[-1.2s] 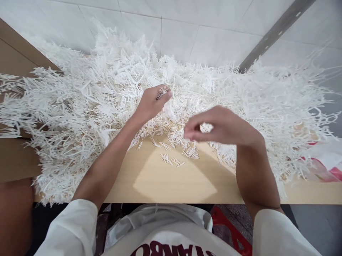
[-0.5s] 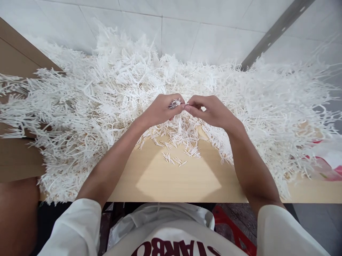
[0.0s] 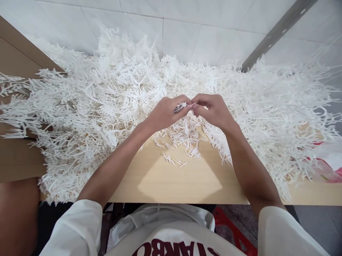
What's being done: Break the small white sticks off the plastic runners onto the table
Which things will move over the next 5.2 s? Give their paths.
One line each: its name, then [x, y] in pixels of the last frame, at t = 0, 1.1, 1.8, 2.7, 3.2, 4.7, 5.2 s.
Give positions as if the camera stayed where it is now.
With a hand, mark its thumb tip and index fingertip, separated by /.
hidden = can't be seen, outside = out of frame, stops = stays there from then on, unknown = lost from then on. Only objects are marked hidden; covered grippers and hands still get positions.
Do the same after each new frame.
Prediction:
white plastic runner with sticks: [186, 116] [181, 115] [176, 104] [177, 106] [169, 103] [177, 104] [182, 108]
left hand: [191, 107]/[189, 109] [186, 108]/[184, 111] [176, 91]/[173, 97] [178, 91]/[175, 97] [174, 91]/[168, 97] [178, 94]/[178, 88] [186, 102]/[182, 101]
right hand: [194, 108]/[193, 112] [187, 113]/[195, 120] [190, 113]/[188, 118] [186, 104]/[183, 105] [187, 114]/[190, 123] [188, 101]/[186, 96] [191, 97]/[187, 89]

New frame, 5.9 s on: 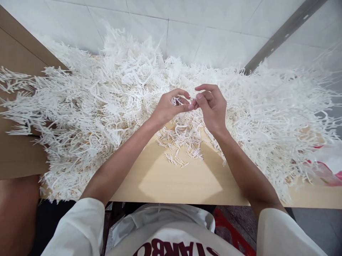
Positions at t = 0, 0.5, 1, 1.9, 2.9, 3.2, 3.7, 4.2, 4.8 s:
white plastic runner with sticks: [185, 112] [189, 108] [186, 116] [183, 120] [172, 122] [172, 123] [173, 121] [178, 122] [208, 105]
left hand: [195, 106]/[190, 100] [194, 102]/[192, 103] [187, 110]/[186, 114] [182, 116]/[181, 116] [182, 103]/[180, 106] [185, 108]/[183, 110] [184, 102]/[181, 105] [190, 104]/[187, 108] [185, 110]/[184, 113]
right hand: [203, 94]/[196, 89] [200, 95]/[194, 93] [193, 111]/[201, 118] [190, 118]/[196, 123] [196, 107]/[190, 109] [186, 114]/[191, 121] [188, 111]/[188, 113] [190, 112]/[193, 120] [218, 82]/[210, 91]

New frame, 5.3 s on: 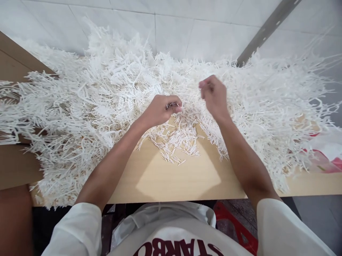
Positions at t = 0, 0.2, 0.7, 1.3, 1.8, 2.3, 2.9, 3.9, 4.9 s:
white plastic runner with sticks: [197, 94] [187, 95] [181, 101] [185, 102] [181, 103] [179, 107] [170, 106] [182, 117] [180, 113]
left hand: [182, 107]/[179, 110] [181, 99]/[180, 97] [180, 95]/[175, 94] [185, 104]/[179, 94] [177, 100]/[177, 98] [184, 101]/[179, 98] [173, 92]/[170, 96] [184, 109]/[184, 109] [183, 103]/[180, 104]
right hand: [199, 85]/[196, 92] [196, 88]/[194, 89] [191, 88]/[189, 93] [191, 87]/[190, 85] [188, 94]/[191, 90] [183, 96]/[184, 99] [185, 103]/[193, 116] [188, 111]/[195, 115] [182, 100]/[184, 107]

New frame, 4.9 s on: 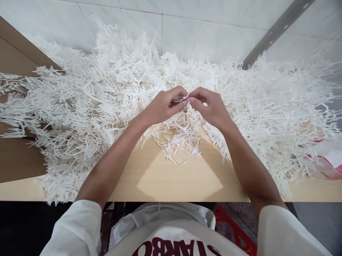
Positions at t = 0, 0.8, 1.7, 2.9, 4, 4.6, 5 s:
white plastic runner with sticks: [185, 112] [169, 98] [172, 105] [182, 106] [182, 111] [176, 103] [175, 99]
left hand: [189, 102]/[185, 104] [173, 86]/[173, 87] [180, 93]/[178, 95] [185, 90]/[181, 94] [191, 93]/[186, 93] [183, 82]/[177, 84] [174, 70]/[169, 76]
right hand: [188, 100]/[190, 106] [193, 115]/[192, 118] [185, 122]/[189, 130] [188, 99]/[187, 99] [187, 97]/[187, 101] [181, 107]/[184, 108] [192, 98]/[190, 90]

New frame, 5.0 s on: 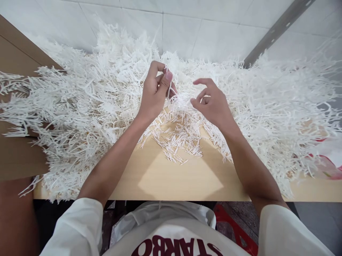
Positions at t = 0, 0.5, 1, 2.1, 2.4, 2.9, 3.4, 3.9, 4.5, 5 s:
white plastic runner with sticks: [175, 98] [182, 101] [185, 96] [178, 110] [182, 114] [170, 103] [182, 116] [180, 111] [181, 118] [176, 111]
left hand: [174, 69]/[170, 75] [180, 81]/[174, 87] [178, 83]/[176, 78] [180, 100]/[174, 104] [185, 104]/[174, 109] [174, 92]/[170, 99] [183, 106]/[174, 111] [179, 99]/[172, 106] [189, 107]/[178, 115] [183, 95]/[176, 104]
right hand: [192, 97]/[191, 89] [190, 105]/[185, 91] [196, 94]/[190, 90] [192, 112]/[199, 119] [189, 102]/[196, 109] [192, 111]/[204, 121] [191, 108]/[199, 114] [190, 126]/[209, 133] [187, 110]/[194, 115] [191, 104]/[189, 102]

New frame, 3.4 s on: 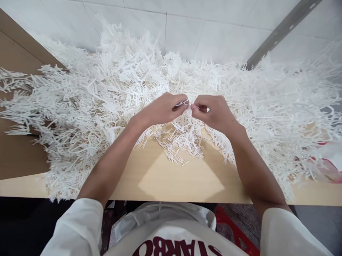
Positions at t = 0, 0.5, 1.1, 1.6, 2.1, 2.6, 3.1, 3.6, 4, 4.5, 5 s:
white plastic runner with sticks: [185, 117] [183, 112] [184, 118] [179, 112] [173, 112] [173, 112] [180, 106] [182, 106] [188, 100] [255, 71] hidden
left hand: [185, 107]/[177, 112] [182, 100]/[175, 107] [192, 108]/[181, 116] [186, 96]/[179, 105] [183, 91]/[176, 103] [184, 86]/[178, 99] [175, 72]/[176, 87] [165, 71]/[168, 84] [168, 75]/[167, 90] [167, 91]/[165, 95] [167, 93]/[159, 77]
right hand: [193, 109]/[202, 115] [194, 128]/[212, 135] [190, 111]/[196, 116] [195, 105]/[192, 103] [182, 127]/[191, 133] [180, 134]/[194, 141] [187, 110]/[188, 106] [200, 111]/[198, 97] [205, 89]/[205, 89] [261, 66]/[255, 65] unknown

